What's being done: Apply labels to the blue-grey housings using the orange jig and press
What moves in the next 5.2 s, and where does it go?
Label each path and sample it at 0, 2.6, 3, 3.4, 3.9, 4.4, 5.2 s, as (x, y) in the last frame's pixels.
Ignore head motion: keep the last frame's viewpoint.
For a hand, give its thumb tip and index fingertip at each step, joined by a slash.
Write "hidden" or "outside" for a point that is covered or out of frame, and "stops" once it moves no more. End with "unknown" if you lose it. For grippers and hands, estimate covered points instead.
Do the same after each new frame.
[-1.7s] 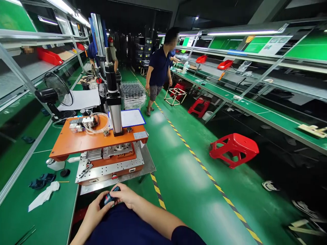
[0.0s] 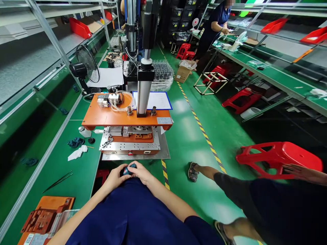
blue-grey housing: hidden (30, 175) (30, 175) (26, 175) (10, 240) (39, 221) (45, 221)
clear hinged jig lid: (66, 220) (66, 220) (66, 220) (66, 220) (66, 220) (66, 220) (51, 224)
left hand: (129, 175)/(129, 166) outside outside outside (2, 242)/(16, 226) outside outside/(36, 239)
right hand: (127, 167)/(129, 168) (51, 220)/(49, 212) (31, 203)/(39, 199) (19, 182)/(18, 178) outside (42, 227)/(25, 223) (51, 211)/(40, 215)

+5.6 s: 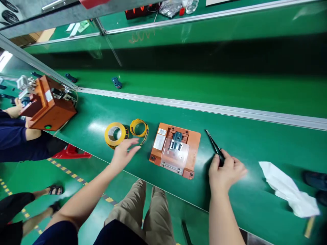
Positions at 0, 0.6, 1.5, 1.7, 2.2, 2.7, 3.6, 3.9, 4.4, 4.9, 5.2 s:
black tweezers: (215, 146) (218, 148) (264, 154) (223, 140) (169, 119) (202, 132) (210, 139) (210, 139) (208, 138) (219, 150) (216, 149)
clear hinged jig lid: (175, 154) (175, 154) (175, 154) (175, 154) (175, 154) (175, 154) (175, 154) (175, 154) (175, 154) (176, 166) (169, 180)
left hand: (140, 149)/(138, 141) (134, 135)/(137, 129) (146, 116)/(144, 111) (146, 124)/(144, 120) (146, 131)/(144, 131) (153, 121)/(146, 115) (167, 170)/(175, 163) (171, 170)/(176, 158) (171, 168)/(180, 153) (173, 170)/(176, 161) (159, 189)/(166, 188)
right hand: (216, 156)/(223, 151) (217, 156)/(223, 155) (235, 156)/(236, 151) (199, 139)/(199, 136) (158, 123)/(160, 121) (185, 135)/(186, 134) (193, 143)/(193, 142) (192, 142)/(193, 141) (192, 141)/(193, 140) (216, 159)/(217, 154) (200, 159)/(200, 148)

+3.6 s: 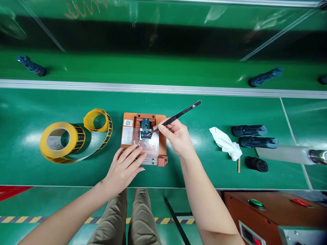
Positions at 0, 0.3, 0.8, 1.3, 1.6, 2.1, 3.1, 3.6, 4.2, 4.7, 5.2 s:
blue-grey housing: (146, 129) (146, 129) (146, 129) (146, 129) (146, 129) (146, 129) (152, 155) outside hidden hidden hidden
black tweezers: (175, 118) (175, 117) (172, 117) (182, 127) stops
clear hinged jig lid: (147, 146) (147, 146) (147, 146) (148, 158) (144, 175) stops
left hand: (140, 165)/(146, 155) (144, 164)/(146, 148) (144, 161)/(149, 142) (145, 164)/(146, 153) (135, 191)/(143, 187) (134, 173)/(132, 154) (132, 172)/(127, 155) unknown
right hand: (159, 126)/(159, 125) (159, 126)/(160, 124) (158, 125)/(159, 123) (181, 137)/(181, 132) (169, 141)/(167, 130) (153, 140)/(143, 135) (147, 187)/(162, 166) unknown

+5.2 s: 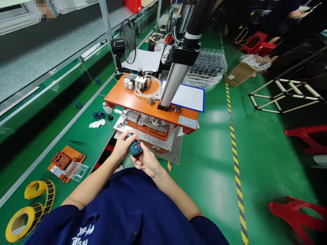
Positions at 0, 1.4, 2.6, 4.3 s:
blue-grey housing: (134, 146) (118, 135) (118, 140) (129, 138)
left hand: (137, 135)/(137, 134) (115, 141)/(116, 124) (123, 145)/(116, 129) (122, 139)/(127, 130)
right hand: (140, 140)/(133, 151) (113, 147)/(122, 134) (117, 151)/(123, 137) (123, 149)/(133, 138)

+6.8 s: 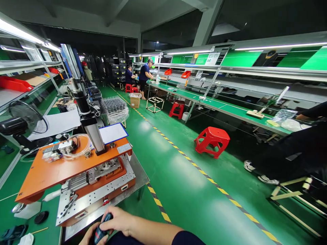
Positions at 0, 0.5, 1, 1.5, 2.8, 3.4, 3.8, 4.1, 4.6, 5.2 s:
blue-grey housing: hidden hidden hidden (108, 170) (136, 169) (115, 209) outside hidden hidden hidden
blue-grey housing: (103, 229) (102, 228) (103, 227) (98, 213) hidden hidden hidden hidden hidden hidden
right hand: (101, 232)/(103, 220) (100, 230)/(102, 221) (99, 228)/(103, 220) (113, 177)/(111, 173) (136, 170)/(137, 172) unknown

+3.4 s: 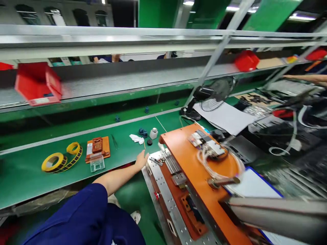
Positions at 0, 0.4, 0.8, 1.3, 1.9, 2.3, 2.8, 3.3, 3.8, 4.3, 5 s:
blue-grey housing: (156, 214) (131, 189) (92, 149) (62, 129) (59, 129) stops
blue-grey housing: (118, 119) (118, 119) (118, 119) (118, 119) (105, 124) (94, 138) (96, 148) (100, 144) stops
black tweezers: (114, 141) (114, 141) (114, 141) (114, 141) (114, 141) (114, 141) (114, 141) (114, 141) (117, 141) (119, 140) (93, 132)
clear hinged jig lid: (97, 163) (97, 163) (97, 163) (97, 163) (97, 163) (97, 163) (97, 163) (99, 163) (99, 148) stops
left hand: (151, 155)/(150, 153) (126, 197)/(134, 186) (93, 154)/(95, 148) (69, 129)/(64, 130) (70, 134)/(71, 135) (90, 138)/(93, 138) (88, 150)/(93, 151) (94, 161)/(92, 162) (92, 143)/(96, 145) (85, 143)/(84, 144) (78, 146)/(78, 148)

